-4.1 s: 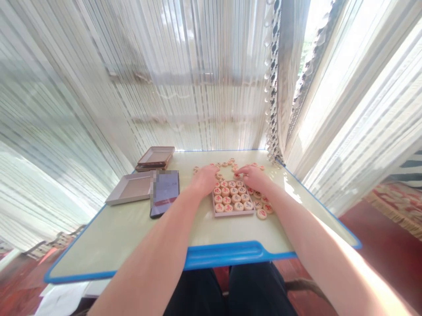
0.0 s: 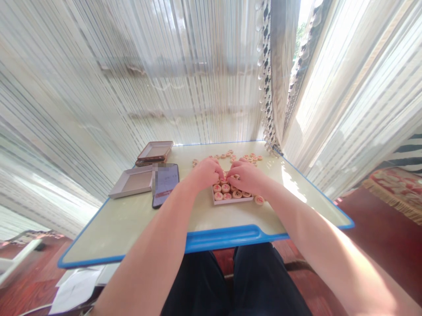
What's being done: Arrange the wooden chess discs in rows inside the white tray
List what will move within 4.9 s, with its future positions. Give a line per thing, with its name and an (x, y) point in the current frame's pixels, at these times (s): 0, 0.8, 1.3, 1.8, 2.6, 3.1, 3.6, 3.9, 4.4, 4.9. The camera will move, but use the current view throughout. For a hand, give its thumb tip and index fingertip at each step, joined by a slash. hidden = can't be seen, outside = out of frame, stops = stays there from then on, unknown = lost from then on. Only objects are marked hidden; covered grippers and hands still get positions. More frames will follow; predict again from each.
round wooden chess disc: hidden hidden hidden hidden (214, 163) (226, 164) (227, 165) (227, 166) (227, 168) (231, 180)
left hand: (214, 175)/(224, 179) (211, 170)/(220, 173) (208, 168)/(216, 160) (210, 168)/(215, 170) (215, 163)/(215, 163) (228, 167)/(226, 167) (229, 168)/(229, 167) (230, 169)/(228, 169) (227, 171)/(228, 172) (220, 169)/(223, 168)
right hand: (230, 178)/(226, 180) (227, 185)/(224, 187) (234, 165)/(231, 166) (240, 161)/(234, 161) (235, 167)/(230, 164) (229, 171)/(224, 165) (230, 171)/(226, 167) (229, 171)/(226, 167) (228, 173)/(226, 169) (232, 184)/(228, 180)

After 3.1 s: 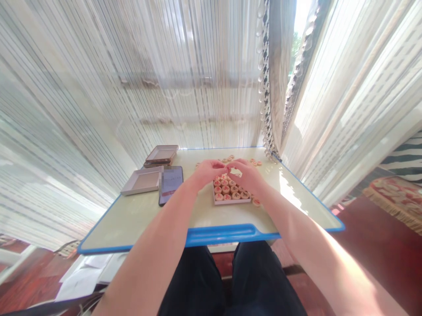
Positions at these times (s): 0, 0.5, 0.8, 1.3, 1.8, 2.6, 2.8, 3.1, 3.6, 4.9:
round wooden chess disc: (227, 168) (228, 169) (228, 169) (228, 172) (231, 182) (226, 192) (226, 192) (226, 194) stops
left hand: (229, 170)/(227, 170) (230, 171)/(229, 170) (230, 172)/(229, 172) (228, 174)/(229, 175) (222, 172)/(224, 171) (224, 171)/(226, 170) (222, 169)/(224, 168) (220, 168)/(223, 168) (217, 166)/(221, 166) (219, 173)/(223, 175)
right hand: (229, 174)/(225, 168) (230, 174)/(227, 170) (230, 174)/(227, 170) (229, 176)/(227, 172) (232, 186)/(228, 182) (229, 198)/(226, 197) (229, 198)/(229, 199) (228, 199)/(234, 202) (228, 197)/(235, 203) (232, 188)/(228, 190)

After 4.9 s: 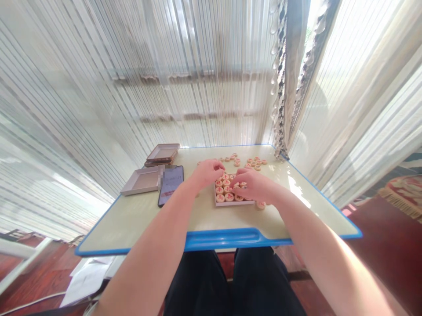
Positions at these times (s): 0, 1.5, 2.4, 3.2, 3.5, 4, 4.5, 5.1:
left hand: (221, 173)/(225, 174) (211, 176)/(223, 170) (213, 175)/(222, 173) (214, 173)/(222, 172) (183, 165)/(192, 159) (135, 159)/(141, 153) (146, 153)/(152, 151) (154, 158)/(156, 163)
right hand: (234, 189)/(230, 190) (243, 207)/(235, 166) (259, 176)/(253, 169) (256, 170)/(248, 168) (235, 159)/(229, 154) (173, 145)/(171, 144) (176, 154)/(172, 155) (171, 155)/(168, 160)

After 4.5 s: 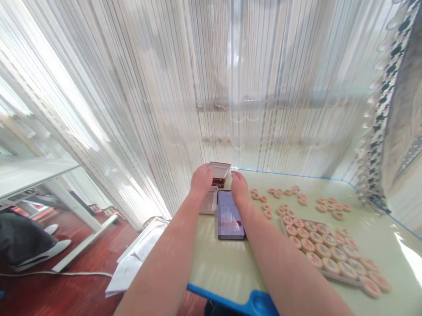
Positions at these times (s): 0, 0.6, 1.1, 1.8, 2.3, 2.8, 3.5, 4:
left hand: (209, 167)/(212, 166) (213, 172)/(211, 177) (214, 176)/(212, 182) (213, 179)/(215, 181) (216, 181)/(217, 176) (212, 174)/(214, 172) (210, 169)/(206, 158) (206, 166)/(196, 160)

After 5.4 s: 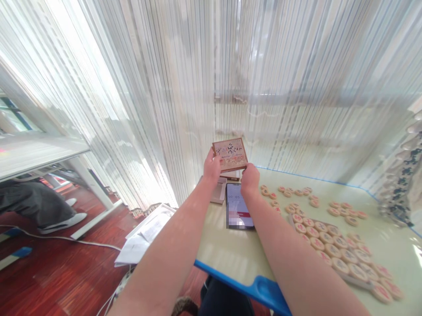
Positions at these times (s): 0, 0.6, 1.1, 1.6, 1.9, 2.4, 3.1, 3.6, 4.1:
printed brown box lid: (230, 154) (242, 155) (344, 219) (331, 230) (324, 231) (328, 232) (324, 235) (323, 236) (320, 235)
left hand: (221, 156)/(222, 146) (234, 167)/(221, 150) (327, 222)/(312, 193) (307, 223)/(303, 207) (304, 225)/(301, 214) (302, 222)/(304, 217) (304, 225)/(306, 218) (303, 227)/(304, 216) (302, 228)/(302, 212)
right hand: (247, 165)/(239, 166) (261, 160)/(258, 149) (391, 240)/(369, 219) (344, 253)/(350, 225) (346, 253)/(345, 233) (346, 255)/(343, 234) (371, 256)/(351, 236) (373, 248)/(352, 240) (346, 246)/(330, 238)

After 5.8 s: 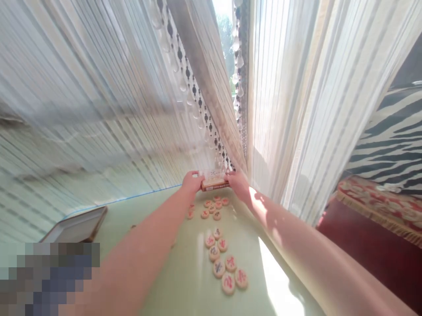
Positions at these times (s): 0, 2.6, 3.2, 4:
printed brown box lid: (215, 180) (209, 201) stops
left hand: (206, 176)/(201, 172) (133, 239)/(145, 221) outside outside/(71, 307)

